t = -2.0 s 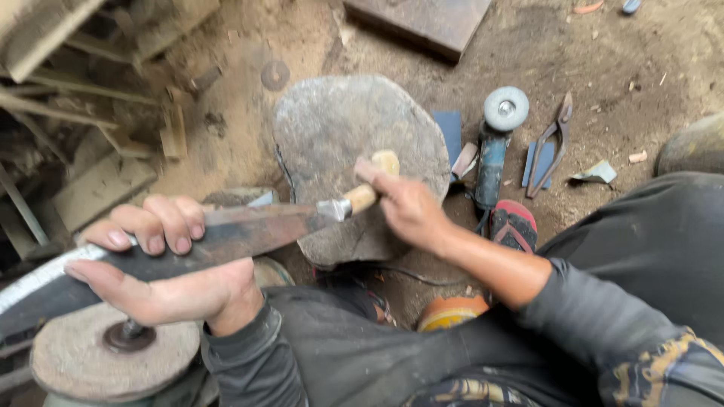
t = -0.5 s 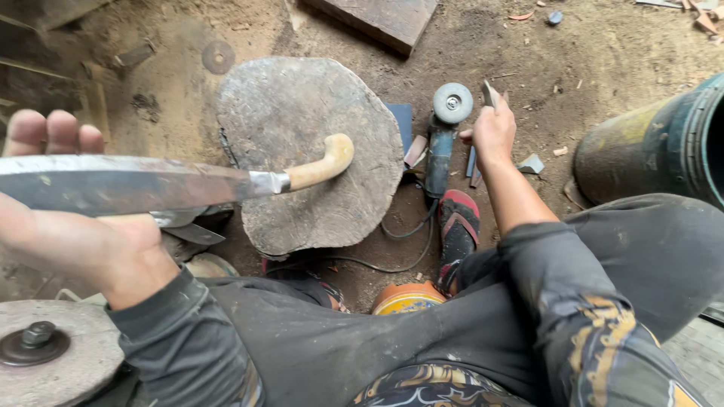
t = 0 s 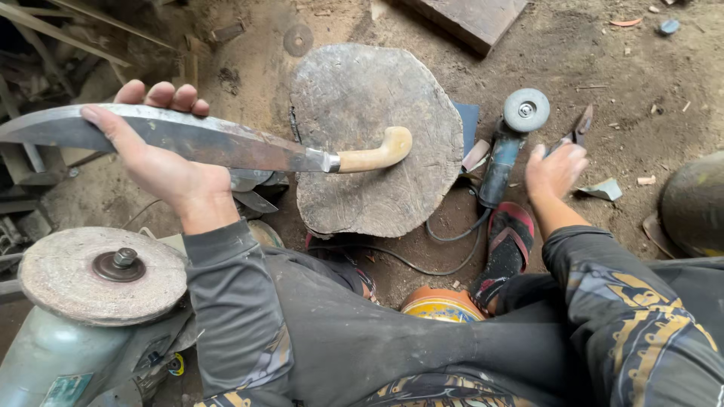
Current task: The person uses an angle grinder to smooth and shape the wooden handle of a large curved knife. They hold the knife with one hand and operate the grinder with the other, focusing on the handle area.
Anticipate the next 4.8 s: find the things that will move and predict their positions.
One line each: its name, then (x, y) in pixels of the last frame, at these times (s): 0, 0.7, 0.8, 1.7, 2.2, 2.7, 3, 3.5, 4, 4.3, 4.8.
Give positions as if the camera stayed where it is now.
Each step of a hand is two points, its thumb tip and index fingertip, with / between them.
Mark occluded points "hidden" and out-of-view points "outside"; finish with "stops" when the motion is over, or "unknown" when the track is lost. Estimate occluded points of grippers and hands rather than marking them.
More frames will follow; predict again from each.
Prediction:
large curved knife with wooden handle: (215, 142) (235, 116) (236, 112) (187, 95) (243, 115) (247, 123) (246, 127) (243, 142) (245, 182) (249, 209) (244, 211)
angle grinder: (507, 147) (526, 117) (558, 82) (656, 152) (551, 155) (465, 154) (457, 160) (434, 181) (431, 198) (452, 199) (444, 204)
small folded pale sandpaper piece: (568, 143) (545, 205) stops
left hand: (83, 118)/(138, 91) (115, 62)/(173, 60) (116, 56)/(173, 55) (104, 42)/(163, 41) (115, 69)/(168, 60) (108, 77)/(170, 73) (109, 90)/(171, 80) (100, 111)/(154, 91) (94, 182)/(149, 155) (86, 222)/(158, 190) (88, 219)/(154, 199)
right hand: (539, 148)/(565, 146) (528, 108)/(517, 118) (562, 78)/(545, 98) outside/(674, 78) (509, 161)/(580, 108) (452, 181)/(485, 111) (444, 187)/(477, 117) (413, 209)/(449, 143) (409, 230)/(448, 163) (421, 223)/(470, 157) (417, 232)/(462, 168)

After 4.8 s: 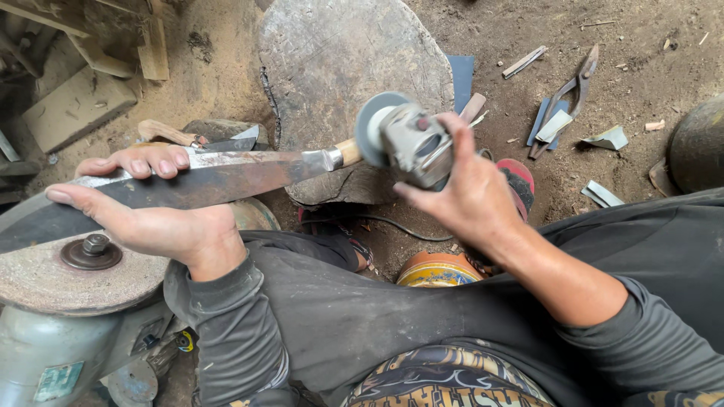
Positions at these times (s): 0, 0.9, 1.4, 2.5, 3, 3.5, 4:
angle grinder: (424, 156) (443, 142) (437, 121) (417, 132) (427, 147) (436, 144) (421, 161)
left hand: (42, 195)/(114, 171) (39, 195)/(114, 172) (32, 177)/(107, 160) (32, 187)/(106, 166) (39, 183)/(111, 169) (56, 185)/(111, 170) (56, 179)/(109, 167)
right hand: (400, 190)/(442, 117) (414, 170)/(461, 102) (416, 147)/(458, 78) (409, 163)/(436, 86) (402, 175)/(443, 104) (407, 173)/(451, 104) (400, 190)/(439, 122)

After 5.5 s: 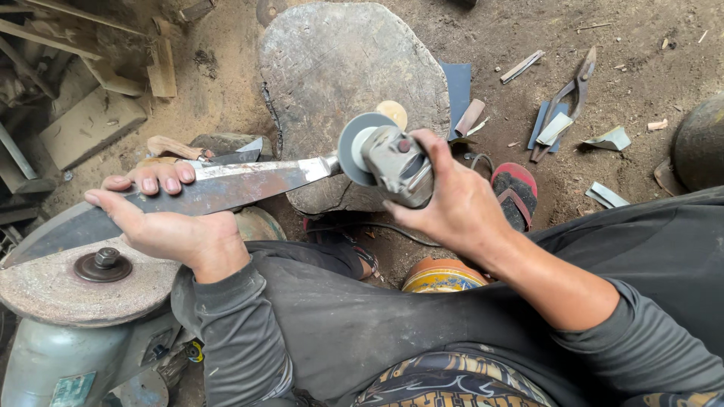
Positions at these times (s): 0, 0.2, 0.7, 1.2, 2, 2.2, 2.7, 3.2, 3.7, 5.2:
angle grinder: (407, 175) (448, 147) (447, 145) (449, 139) (411, 170) (435, 154) (446, 141) (436, 150) (429, 158) (445, 146)
left hand: (83, 198)/(125, 185) (79, 196)/(124, 182) (80, 196)/(120, 181) (96, 190)/(120, 180) (99, 187)/(144, 189) (106, 180)/(146, 186) (145, 183)/(127, 176) (140, 185)/(129, 181) (134, 185)/(144, 184) (112, 196)/(140, 192)
right hand: (393, 209)/(419, 135) (420, 171)/(465, 104) (421, 170)/(466, 102) (420, 164)/(468, 96) (395, 201)/(427, 129) (409, 184)/(450, 112) (416, 166)/(461, 99) (410, 177)/(448, 108) (406, 188)/(440, 117) (418, 172)/(462, 107)

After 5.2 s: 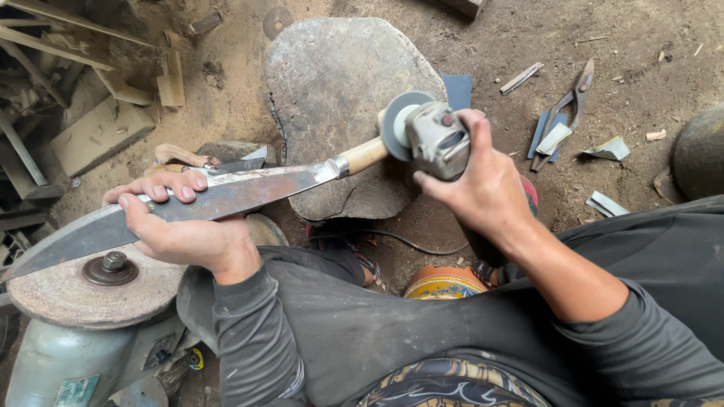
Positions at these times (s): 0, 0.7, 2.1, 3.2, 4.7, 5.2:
large curved knife with wooden handle: (232, 192) (227, 149) (275, 143) (268, 141) (265, 146) (260, 152)
angle grinder: (443, 150) (529, 115) (479, 165) (480, 166) (487, 156) (468, 163)
left hand: (116, 199)/(144, 196) (112, 125)/(129, 102) (188, 120)/(202, 109) (174, 112)/(188, 99) (161, 118)/(176, 100) (152, 127)/(168, 110)
right hand: (417, 176)/(459, 112) (490, 134)/(553, 68) (459, 193)/(495, 127) (465, 195)/(495, 127) (462, 185)/(502, 116) (455, 192)/(481, 122)

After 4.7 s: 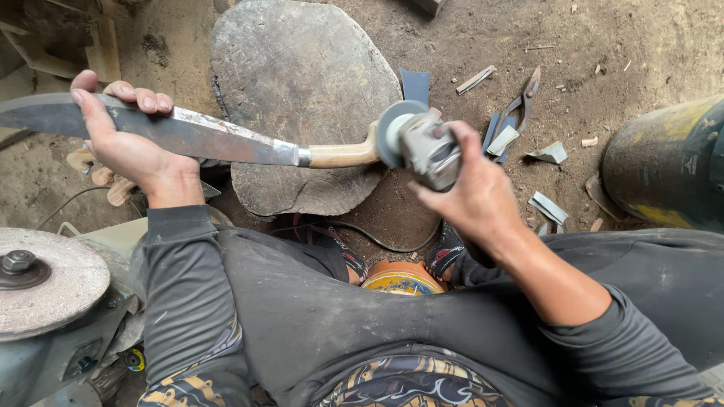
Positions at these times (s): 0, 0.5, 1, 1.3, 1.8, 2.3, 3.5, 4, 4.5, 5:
large curved knife with wooden handle: (204, 137) (197, 143) (176, 128) (175, 129) (179, 128) (184, 141) (185, 142) (189, 148) (186, 147) (186, 137)
angle grinder: (436, 161) (417, 167) (420, 127) (415, 155) (418, 136) (442, 135) (436, 141) (432, 147) (456, 155) (414, 150)
left hand: (70, 97)/(90, 77) (55, 108)/(78, 88) (28, 94)/(51, 60) (24, 100)/(48, 64) (30, 103)/(47, 64) (35, 115)/(50, 78) (34, 120)/(46, 82) (38, 126)/(55, 87) (37, 123)/(60, 88) (42, 113)/(57, 77)
right hand: (411, 188)/(450, 122) (404, 195)/(430, 127) (406, 157)/(439, 82) (402, 183)/(429, 109) (408, 168)/(434, 93) (413, 159)/(458, 95) (412, 169)/(457, 104) (410, 175)/(453, 108) (428, 166)/(477, 115) (404, 182)/(435, 109)

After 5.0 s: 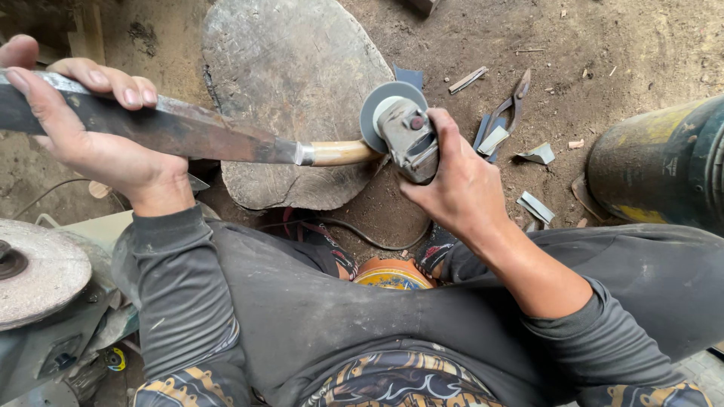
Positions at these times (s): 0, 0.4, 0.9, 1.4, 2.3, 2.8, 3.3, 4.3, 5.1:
large curved knife with wooden handle: (183, 130) (190, 140) (191, 144) (188, 138) (189, 127) (191, 129) (194, 131) (204, 136) (207, 123)
angle grinder: (413, 149) (389, 168) (389, 168) (414, 156) (426, 136) (391, 170) (403, 168) (453, 144) (441, 118)
left hand: (36, 101)/(52, 65) (28, 109)/(46, 68) (31, 118)/(49, 76) (27, 110)/(51, 76) (33, 90)/(47, 55) (32, 91)/(45, 59) (40, 96)/(55, 65) (87, 99)/(101, 82) (80, 72)/(98, 59)
right hand: (402, 181)/(435, 109) (369, 198)/(406, 125) (369, 198)/(405, 123) (392, 183)/(435, 112) (410, 167)/(452, 91) (371, 201)/(409, 128) (382, 198)/(422, 130) (421, 164)/(475, 106) (409, 134)/(459, 81)

